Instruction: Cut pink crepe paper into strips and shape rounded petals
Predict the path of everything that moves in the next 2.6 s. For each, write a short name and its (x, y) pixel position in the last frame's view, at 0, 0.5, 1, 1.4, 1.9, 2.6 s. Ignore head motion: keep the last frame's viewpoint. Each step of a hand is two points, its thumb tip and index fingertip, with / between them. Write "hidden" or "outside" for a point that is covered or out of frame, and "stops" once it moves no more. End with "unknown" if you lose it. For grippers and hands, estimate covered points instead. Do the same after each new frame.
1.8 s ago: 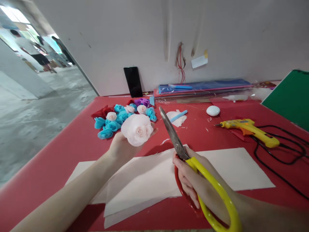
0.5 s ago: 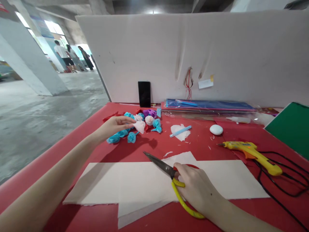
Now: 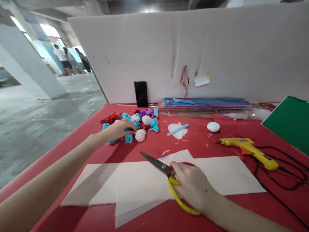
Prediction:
pale pink paper rose: (140, 135) (139, 136) (138, 137) (139, 136) (168, 146) (181, 161)
left hand: (135, 132)/(137, 133) (139, 136)/(141, 130) (133, 135)/(141, 129) (132, 134)/(144, 130) (163, 151)/(166, 131) (185, 179)/(186, 133)
right hand: (178, 179)/(171, 174) (178, 181)/(173, 176) (179, 183)/(175, 180) (175, 178)/(171, 178) (180, 156)/(173, 147) (181, 163)/(179, 167)

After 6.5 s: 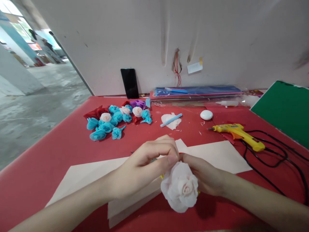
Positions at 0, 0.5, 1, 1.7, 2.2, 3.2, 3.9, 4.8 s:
pale pink paper rose: (180, 187) (184, 160) (187, 158) (122, 128) (125, 129) stops
yellow and red handled scissors: (161, 173) (161, 173) (161, 173) (161, 173) (161, 173) (161, 173) (157, 171) (213, 134)
folded pale pink crepe paper strip: (140, 195) (140, 195) (140, 195) (140, 195) (140, 195) (140, 195) (137, 188) (146, 163)
left hand: (177, 154)/(165, 177) (169, 141)/(165, 156) (169, 144)/(166, 154) (133, 172)/(134, 180) (134, 175)/(137, 181) (133, 175)/(137, 182) (118, 207)/(137, 190) (122, 157)/(118, 165)
right hand: (175, 166)/(176, 168) (178, 151)/(180, 162) (181, 148)/(178, 158) (132, 126)/(130, 128) (121, 126)/(122, 123) (117, 121)/(117, 119) (182, 181)/(165, 165) (215, 148)/(211, 132)

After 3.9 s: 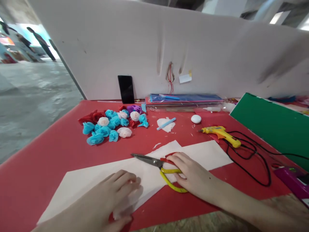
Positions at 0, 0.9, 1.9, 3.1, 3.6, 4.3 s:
yellow and red handled scissors: (161, 165) (200, 132) (180, 153) stops
folded pale pink crepe paper strip: (147, 177) (150, 151) (160, 128) (168, 144) (170, 140) (175, 174)
left hand: (123, 204)/(141, 187) (127, 156)/(123, 164) (131, 124)/(132, 121) (139, 146)/(133, 154) (138, 143)/(134, 155) (145, 159)/(143, 168)
right hand: (179, 175)/(164, 163) (205, 145)/(201, 132) (198, 142)/(189, 142) (193, 140)/(192, 140) (193, 141)/(192, 139) (155, 146)/(153, 142)

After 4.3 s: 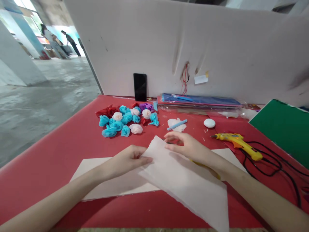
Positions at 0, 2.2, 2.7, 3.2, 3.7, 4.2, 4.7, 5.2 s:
folded pale pink crepe paper strip: (186, 180) (186, 120) (188, 119) (187, 122) (182, 123) (183, 128) (180, 156) (166, 169)
left hand: (155, 159)/(152, 168) (160, 124)/(157, 137) (160, 122)/(160, 130) (158, 123)/(151, 138) (162, 118)/(159, 123) (177, 137)/(174, 146) (178, 144)/(173, 152) (174, 158)/(169, 162)
right hand: (166, 147)/(164, 142) (211, 120)/(217, 118) (218, 119)/(221, 118) (218, 116)/(220, 119) (204, 118)/(199, 122) (206, 110)/(205, 126) (197, 112)/(190, 117) (183, 129)/(184, 136)

